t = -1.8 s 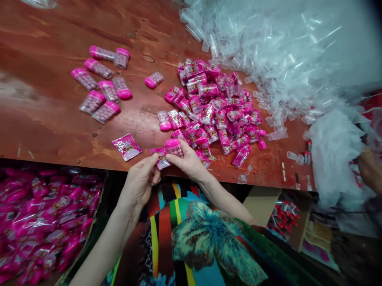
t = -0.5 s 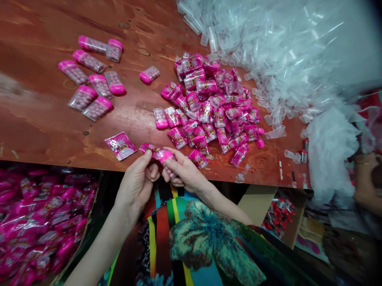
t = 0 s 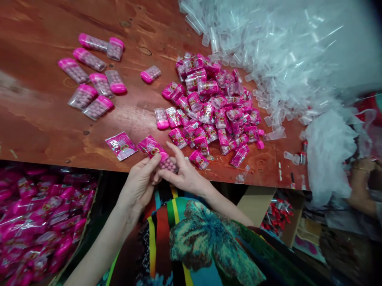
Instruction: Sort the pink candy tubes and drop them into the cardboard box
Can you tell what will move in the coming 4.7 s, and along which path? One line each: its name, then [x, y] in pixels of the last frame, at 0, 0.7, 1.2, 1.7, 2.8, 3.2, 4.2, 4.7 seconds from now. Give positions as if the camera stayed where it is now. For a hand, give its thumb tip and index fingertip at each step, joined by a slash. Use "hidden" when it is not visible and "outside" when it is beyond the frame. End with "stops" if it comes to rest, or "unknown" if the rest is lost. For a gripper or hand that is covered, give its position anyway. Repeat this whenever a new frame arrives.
pink-capped candy tube: [168, 161] [160, 158] hidden hidden hidden hidden hidden hidden
pink-capped candy tube: [150, 74] [150, 74] [150, 74] [150, 74] [150, 74] hidden hidden [150, 105]
pink printed wrapper sleeve: hidden hidden hidden [119, 145] [93, 112] [89, 35] [131, 142] [145, 160]
left hand: [165, 153]/[160, 168] [164, 152]/[160, 171] [152, 154]/[157, 161] [108, 154]/[116, 164] [99, 104]/[99, 127] [93, 34]/[96, 47] [134, 139]/[130, 143] [153, 157]/[144, 162]
right hand: [159, 172]/[163, 146] [161, 163]/[161, 152] [211, 126]/[191, 123] [125, 152]/[119, 141] [106, 109]/[90, 109] [130, 61]/[134, 58] [144, 102]/[136, 95] [152, 103]/[149, 96]

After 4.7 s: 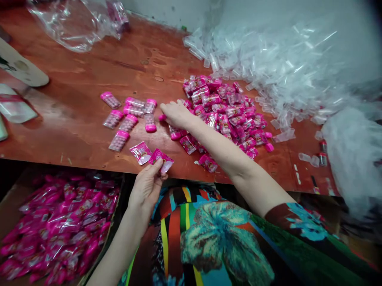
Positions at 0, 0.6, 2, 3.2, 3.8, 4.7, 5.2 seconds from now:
pink-capped candy tube: [164, 118] [193, 160] [187, 166] [178, 165] [178, 163] hidden hidden
pink printed wrapper sleeve: [161, 160] [168, 163] [172, 162] [167, 154] [171, 155] hidden hidden
pink-capped candy tube: [150, 122] [150, 122] [150, 122] [150, 122] [150, 122] [150, 122] [149, 130]
left hand: [168, 158]/[160, 163] [174, 156]/[170, 162] [173, 155]/[174, 165] [178, 156]/[175, 169] [184, 161]/[179, 171] [168, 166]/[170, 168] [164, 167]/[168, 169]
right hand: [165, 117]/[163, 111] [183, 162]/[187, 154] [186, 165]/[184, 158] unknown

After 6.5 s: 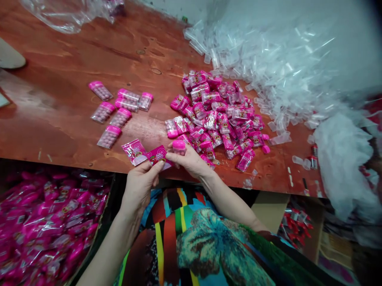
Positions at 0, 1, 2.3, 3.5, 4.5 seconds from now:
pink-capped candy tube: [178, 147] [176, 165] [177, 168] hidden hidden
pink-capped candy tube: [121, 118] [121, 118] [121, 118] [121, 118] [146, 121]
left hand: [167, 162]/[161, 171] [162, 153]/[157, 166] [179, 162]/[179, 172] [143, 161]/[146, 152] [142, 164]/[144, 157]
right hand: [162, 157]/[167, 150] [174, 174]/[171, 153] [178, 174]/[174, 157] [203, 136]/[221, 113] [139, 126]/[142, 118]

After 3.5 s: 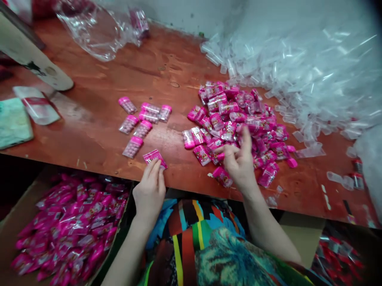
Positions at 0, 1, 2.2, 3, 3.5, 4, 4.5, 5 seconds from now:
pink-capped candy tube: [142, 130] [167, 132] [200, 169] [197, 180] [196, 179] [197, 180] [192, 176] [193, 173]
pink printed wrapper sleeve: [155, 159] [158, 165] [186, 175] [182, 172] [184, 170] [180, 169] [182, 169] [191, 171]
left hand: [164, 171]/[166, 162] [163, 175]/[166, 168] [195, 175]/[188, 184] [184, 168]/[181, 181] [190, 171]/[188, 184] [196, 175]/[188, 188] [195, 174]/[190, 183] [204, 183]/[199, 194]
right hand: [224, 149]/[244, 126] [161, 137]/[164, 129] [188, 174]/[195, 165] [194, 181]/[193, 168] [191, 181]/[195, 170] [194, 189]/[194, 167] [190, 186]/[186, 166] [195, 178]/[186, 168]

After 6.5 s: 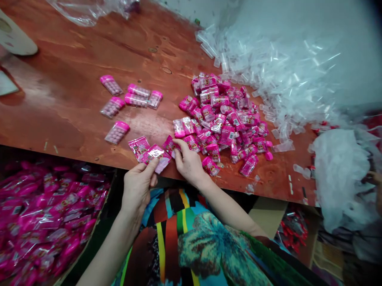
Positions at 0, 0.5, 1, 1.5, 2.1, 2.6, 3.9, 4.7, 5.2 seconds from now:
pink-capped candy tube: [118, 132] [118, 132] [118, 132] [118, 132] [112, 130] [159, 162] [176, 166] [179, 164] [185, 163]
pink printed wrapper sleeve: [156, 158] [154, 162] [157, 161] [116, 158] [98, 164] [141, 156] [168, 156] [175, 160] [183, 162]
left hand: [164, 158]/[152, 174] [163, 158]/[153, 174] [169, 156]/[158, 171] [121, 158]/[118, 173] [103, 161]/[96, 171] [144, 153]/[145, 167] [184, 162]/[181, 175] [190, 167]/[186, 182] [195, 167]/[193, 184]
right hand: [173, 151]/[169, 142] [174, 158]/[169, 149] [163, 160]/[158, 153] [125, 151]/[119, 146] [111, 135]/[102, 118] [150, 162]/[155, 148] [177, 162]/[174, 155] [184, 170]/[174, 157] [189, 168]/[182, 161]

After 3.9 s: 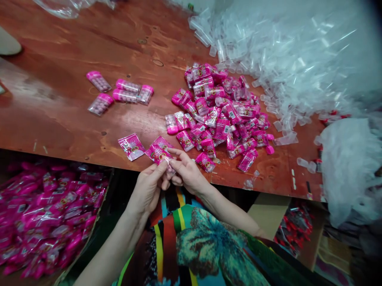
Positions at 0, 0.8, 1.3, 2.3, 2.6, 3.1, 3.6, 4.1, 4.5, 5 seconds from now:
pink-capped candy tube: [167, 164] [170, 162] [177, 161] [181, 167] [194, 164] hidden hidden hidden hidden hidden
pink printed wrapper sleeve: [157, 154] [166, 158] [174, 159] [179, 166] [193, 165] hidden hidden hidden hidden hidden
pink printed wrapper sleeve: hidden [160, 159] [163, 160] [164, 161] [164, 161] [161, 158] [146, 147] [124, 141] [125, 142] [124, 144]
pink-capped candy tube: [145, 95] [145, 95] [145, 95] [145, 95] [145, 95] [145, 95] [145, 95] [145, 95] [144, 93] [145, 144]
left hand: [172, 160]/[170, 173] [180, 165]/[178, 180] [186, 165]/[185, 182] [182, 180]/[179, 187] [173, 171]/[176, 182] [165, 165]/[165, 159] [149, 147]/[144, 161] [132, 134]/[123, 154] [130, 133]/[122, 146] [124, 134]/[125, 149]
right hand: [167, 160]/[165, 152] [175, 168]/[167, 155] [180, 166]/[175, 158] [173, 166]/[174, 165] [193, 145]/[191, 149] [164, 144]/[166, 144] [149, 148]/[152, 143] [133, 139]/[126, 138] [138, 89]/[149, 89] [135, 152]/[139, 132]

